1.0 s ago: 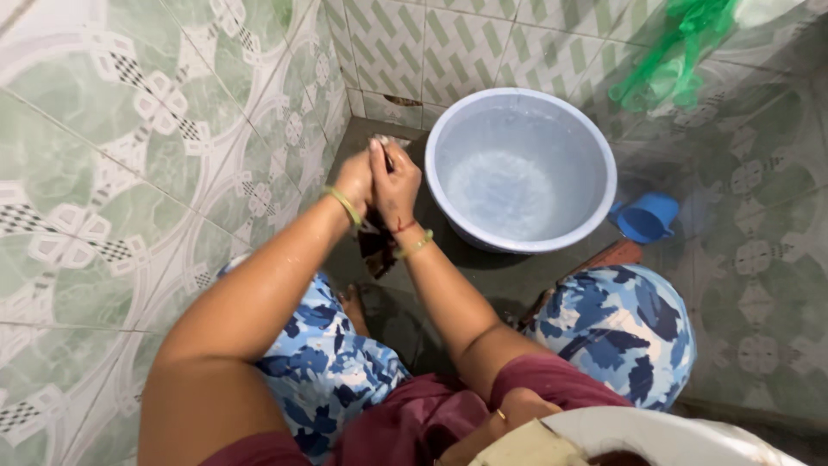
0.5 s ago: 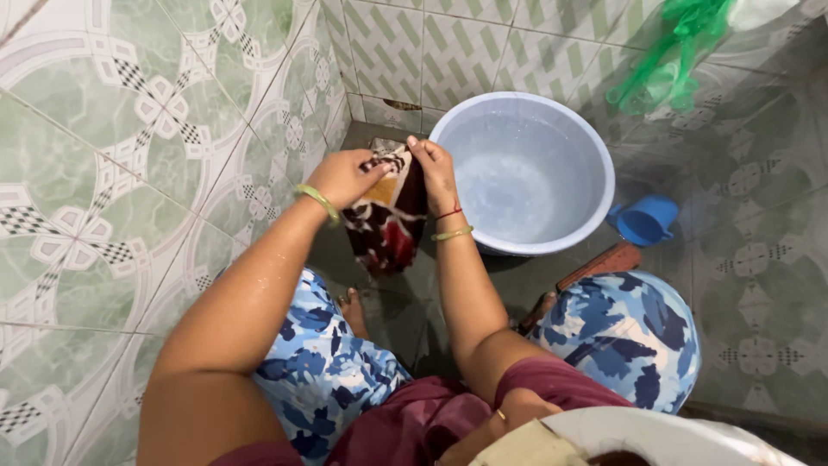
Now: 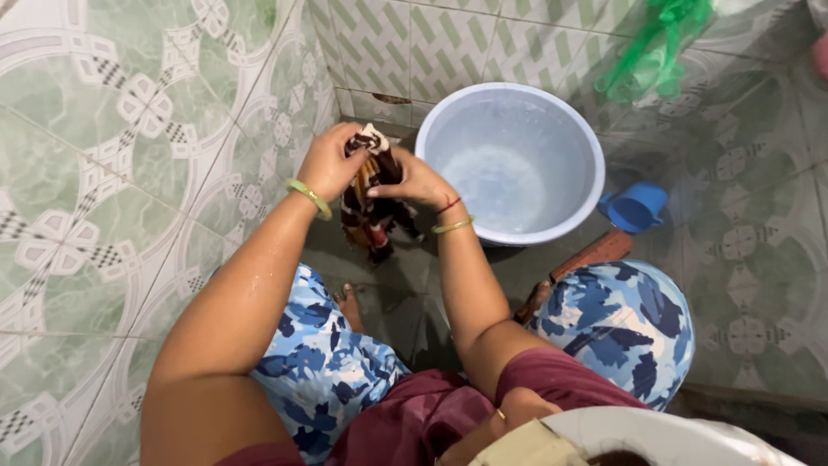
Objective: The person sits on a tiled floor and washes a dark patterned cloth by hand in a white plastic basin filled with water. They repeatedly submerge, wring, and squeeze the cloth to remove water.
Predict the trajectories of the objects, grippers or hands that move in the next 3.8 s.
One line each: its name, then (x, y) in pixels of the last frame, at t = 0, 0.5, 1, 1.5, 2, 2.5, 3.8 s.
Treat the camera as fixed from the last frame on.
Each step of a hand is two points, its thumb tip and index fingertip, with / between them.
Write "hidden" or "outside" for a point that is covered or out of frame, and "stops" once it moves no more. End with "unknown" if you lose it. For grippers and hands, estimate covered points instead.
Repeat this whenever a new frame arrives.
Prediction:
dark patterned cloth: (373, 192) (417, 142) (497, 104) (495, 163) (551, 177) (486, 168) (486, 152)
left hand: (366, 153)/(366, 136) (404, 136)/(386, 120) (471, 62)/(471, 36) (507, 209)/(505, 191) (536, 187)/(535, 182) (430, 130)/(432, 92) (478, 127)/(483, 136)
right hand: (370, 187)/(371, 155) (436, 84)/(427, 64) (586, 79)/(599, 46) (543, 209)/(523, 187) (522, 227)/(514, 189) (509, 178)/(510, 160) (492, 127)/(496, 141)

